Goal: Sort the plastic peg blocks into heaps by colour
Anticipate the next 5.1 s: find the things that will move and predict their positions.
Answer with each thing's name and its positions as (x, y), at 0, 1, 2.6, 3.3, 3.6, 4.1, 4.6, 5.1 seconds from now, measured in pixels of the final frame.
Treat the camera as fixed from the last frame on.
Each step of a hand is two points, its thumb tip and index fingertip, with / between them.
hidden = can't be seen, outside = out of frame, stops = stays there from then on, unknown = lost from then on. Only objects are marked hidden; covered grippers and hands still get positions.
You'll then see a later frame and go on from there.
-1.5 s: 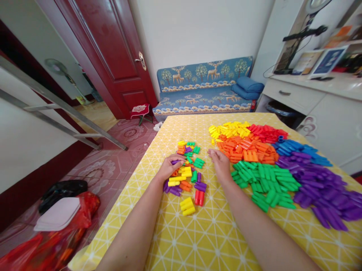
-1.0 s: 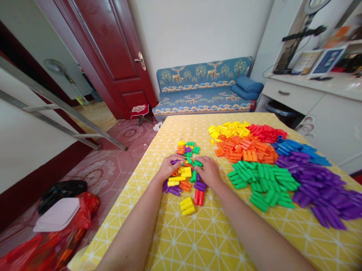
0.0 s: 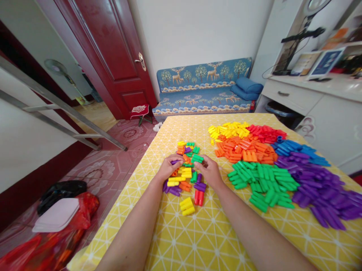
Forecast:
green peg block: (197, 159) (200, 157) (260, 124) (256, 125) stops
bunch of green peg blocks: hidden hidden hidden hidden (192, 159) (196, 166) stops
left hand: (184, 162)/(185, 162) (184, 162)/(185, 162) (184, 161)/(185, 161) (182, 161)/(178, 146) (183, 160)/(184, 153) (182, 161)/(187, 160) (192, 166)/(196, 162) (193, 168)/(196, 162)
right hand: (195, 163)/(194, 159) (198, 161)/(200, 153) (257, 129)/(262, 124) (182, 156)/(182, 145) (195, 164)/(189, 157) (198, 170)/(195, 161) stops

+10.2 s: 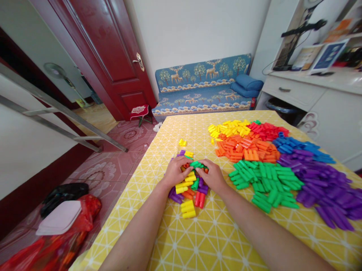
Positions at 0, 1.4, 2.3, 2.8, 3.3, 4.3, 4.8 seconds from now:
right hand: (198, 169)/(195, 164) (198, 169)/(195, 164) (197, 169)/(195, 166) (199, 168)/(197, 164) (203, 165)/(202, 159) (270, 160)/(267, 156) (210, 179)/(200, 171)

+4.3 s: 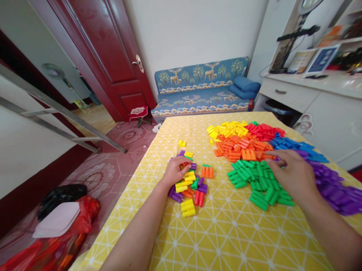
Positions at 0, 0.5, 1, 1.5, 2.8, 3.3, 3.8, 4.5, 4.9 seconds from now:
orange peg block: (208, 172) (204, 174) (237, 139) hidden hidden hidden hidden hidden hidden
green peg blocks: (207, 166) (207, 166) (207, 166) (201, 171) (203, 172) (206, 168) (205, 169) stops
right hand: (267, 159)/(264, 155) (209, 178)/(200, 171) (237, 138)/(238, 135) (201, 173)/(195, 167) (200, 173)/(196, 168) (206, 171)/(203, 162) (205, 172)/(204, 165) (205, 172)/(202, 166) (205, 172)/(201, 162)

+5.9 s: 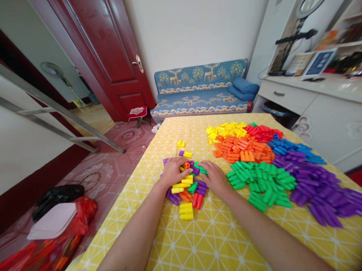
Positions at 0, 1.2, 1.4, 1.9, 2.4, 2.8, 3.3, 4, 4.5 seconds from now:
green peg blocks: (201, 169) (258, 164) (263, 167) hidden hidden hidden hidden hidden hidden
bunch of purple peg blocks: (201, 187) (201, 187) (201, 187) (201, 187) (201, 187) (201, 186) (201, 180) (201, 169) (200, 165)
red peg block: (197, 201) (197, 201) (197, 201) (197, 201) (197, 201) (197, 201) (201, 195) (204, 205) (204, 205)
right hand: (203, 173)/(197, 166) (259, 163)/(260, 161) (267, 165)/(267, 165) (243, 163)/(243, 161) (225, 170)/(224, 167) (199, 179)/(197, 168) (199, 189)/(196, 175) (204, 172)/(202, 163) (199, 180)/(194, 164)

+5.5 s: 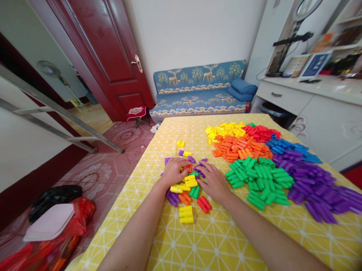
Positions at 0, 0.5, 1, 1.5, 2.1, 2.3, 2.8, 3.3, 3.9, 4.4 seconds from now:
bunch of purple peg blocks: (200, 169) (200, 169) (200, 170) (200, 170) (200, 171) (200, 171) (203, 176) (224, 172) (315, 167) hidden
right hand: (200, 180)/(196, 169) (200, 179)/(196, 169) (200, 179)/(195, 169) (200, 179)/(195, 169) (200, 179)/(195, 169) (200, 178)/(195, 169) (200, 177)/(196, 170) (223, 172)/(219, 168) (303, 167)/(310, 165) (274, 158)/(273, 156)

